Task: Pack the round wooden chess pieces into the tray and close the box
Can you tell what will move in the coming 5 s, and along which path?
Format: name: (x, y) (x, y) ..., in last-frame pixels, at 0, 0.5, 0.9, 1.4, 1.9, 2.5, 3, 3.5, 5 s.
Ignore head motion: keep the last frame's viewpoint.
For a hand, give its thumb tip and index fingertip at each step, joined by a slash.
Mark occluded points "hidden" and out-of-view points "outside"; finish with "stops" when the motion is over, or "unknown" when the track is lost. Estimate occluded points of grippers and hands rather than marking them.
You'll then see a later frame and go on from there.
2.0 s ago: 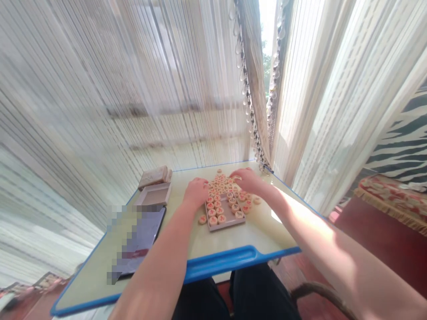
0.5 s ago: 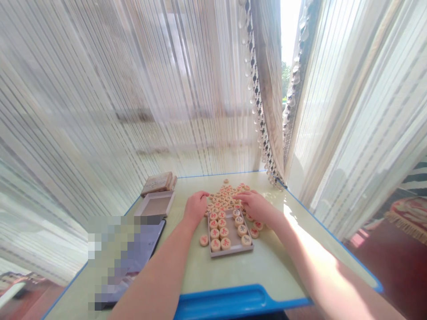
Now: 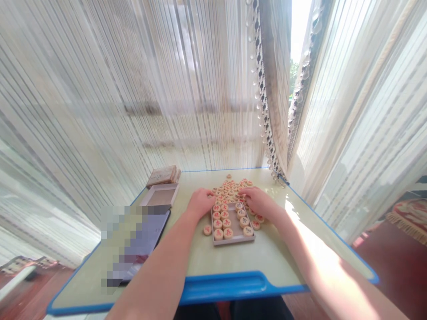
round wooden chess piece: (243, 196) (240, 194) (234, 198) (235, 198) (236, 205) (232, 211) stops
left hand: (212, 198)/(214, 197) (220, 193)/(219, 192) (230, 194)/(228, 188) (232, 196)/(233, 192) (225, 202)/(227, 202) (226, 207)/(230, 207) (225, 205)/(229, 208) (224, 205)/(229, 207) (219, 192)/(224, 190)
right hand: (247, 196)/(237, 195) (240, 195)/(234, 191) (233, 201)/(229, 198) (233, 201)/(229, 194) (236, 211)/(233, 205) (234, 215)/(230, 211) (234, 215)/(231, 211) (234, 212)/(231, 209) (244, 189)/(238, 190)

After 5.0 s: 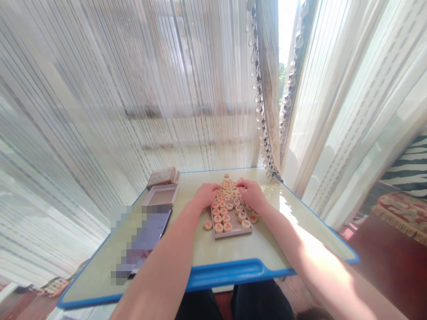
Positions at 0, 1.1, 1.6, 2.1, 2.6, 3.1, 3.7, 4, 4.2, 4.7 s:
round wooden chess piece: hidden (238, 190) (232, 188) (231, 186) (233, 191) (235, 194) (233, 201) stops
left hand: (217, 190)/(222, 189) (217, 194)/(220, 193) (229, 192)/(227, 172) (230, 191)/(231, 185) (229, 192)/(229, 184) (227, 192)/(228, 188) (222, 193)/(227, 193) (220, 193)/(226, 193) (220, 193)/(226, 193) (218, 197)/(224, 196)
right hand: (240, 187)/(235, 188) (240, 191)/(233, 189) (232, 190)/(229, 185) (232, 191)/(232, 186) (232, 196)/(230, 190) (230, 198)/(230, 194) (229, 207)/(230, 203) (229, 207)/(229, 203) (229, 206)/(229, 202) (232, 201)/(230, 202)

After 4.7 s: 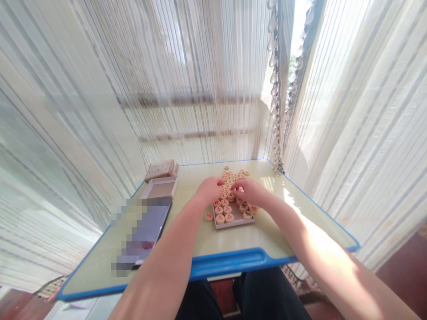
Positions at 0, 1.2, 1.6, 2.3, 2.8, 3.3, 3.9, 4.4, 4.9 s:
left hand: (219, 188)/(225, 187) (221, 193)/(224, 195) (221, 191)/(225, 193) (221, 191)/(226, 193) (222, 191)/(226, 193) (221, 191)/(225, 193) (207, 191)/(214, 188) (210, 183)/(218, 181) (209, 190)/(212, 183)
right hand: (234, 192)/(231, 193) (233, 199)/(229, 194) (234, 200)/(230, 194) (231, 198)/(230, 195) (234, 199)/(229, 193) (238, 186)/(233, 185) (242, 186)/(240, 188) (227, 181)/(223, 182) (239, 180)/(233, 182)

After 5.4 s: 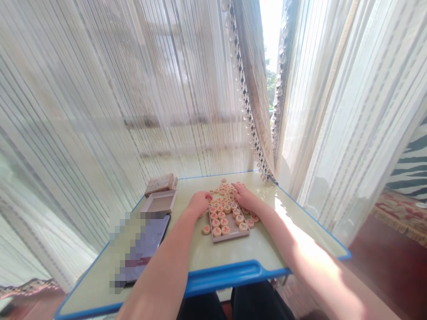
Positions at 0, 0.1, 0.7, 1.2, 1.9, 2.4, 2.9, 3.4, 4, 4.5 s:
round wooden chess piece: hidden hidden (239, 196) (239, 191) (232, 190) (230, 205) stops
left hand: (206, 201)/(212, 200) (205, 202)/(213, 201) (207, 201)/(213, 198) (214, 197)/(221, 195) (229, 195)/(230, 189) (221, 189)/(220, 183) (223, 190)/(222, 185) stops
right hand: (235, 192)/(231, 184) (231, 192)/(229, 188) (239, 194)/(237, 198) (239, 192)/(237, 188) (232, 191)/(233, 189) (228, 209)/(227, 203) (228, 207)/(228, 209) (228, 211)/(228, 209) (231, 212)/(225, 204) (231, 212)/(225, 206)

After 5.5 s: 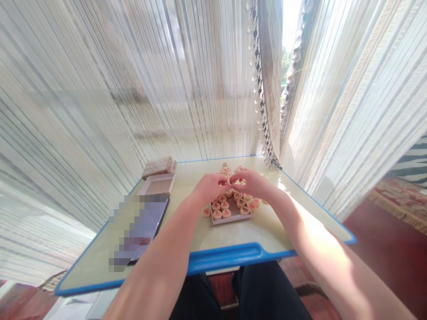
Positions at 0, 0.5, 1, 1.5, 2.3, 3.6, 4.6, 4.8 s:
round wooden chess piece: (229, 181) (232, 193) (232, 199) stops
left hand: (232, 186)/(228, 188) (222, 187)/(228, 188) (222, 187)/(228, 191) (220, 184)/(228, 188) (217, 184)/(223, 187) (216, 182)/(223, 179) (218, 184)/(223, 181) (212, 180)/(215, 176)
right hand: (233, 186)/(229, 183) (235, 200)/(231, 197) (236, 205)/(233, 204) stops

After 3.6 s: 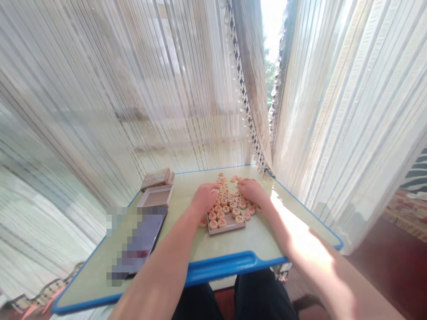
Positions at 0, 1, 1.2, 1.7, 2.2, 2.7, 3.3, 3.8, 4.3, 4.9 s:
round wooden chess piece: hidden hidden hidden hidden (236, 192) (238, 192) (232, 201) (232, 201) (227, 207) (226, 207)
left hand: (213, 192)/(219, 189) (215, 193)/(220, 191) (210, 190)/(212, 186) (205, 195)/(210, 192) (206, 194)/(211, 194) (210, 189)/(215, 189) (216, 199)/(226, 201) (216, 197)/(224, 199) (214, 195)/(222, 195) (197, 186)/(202, 182)

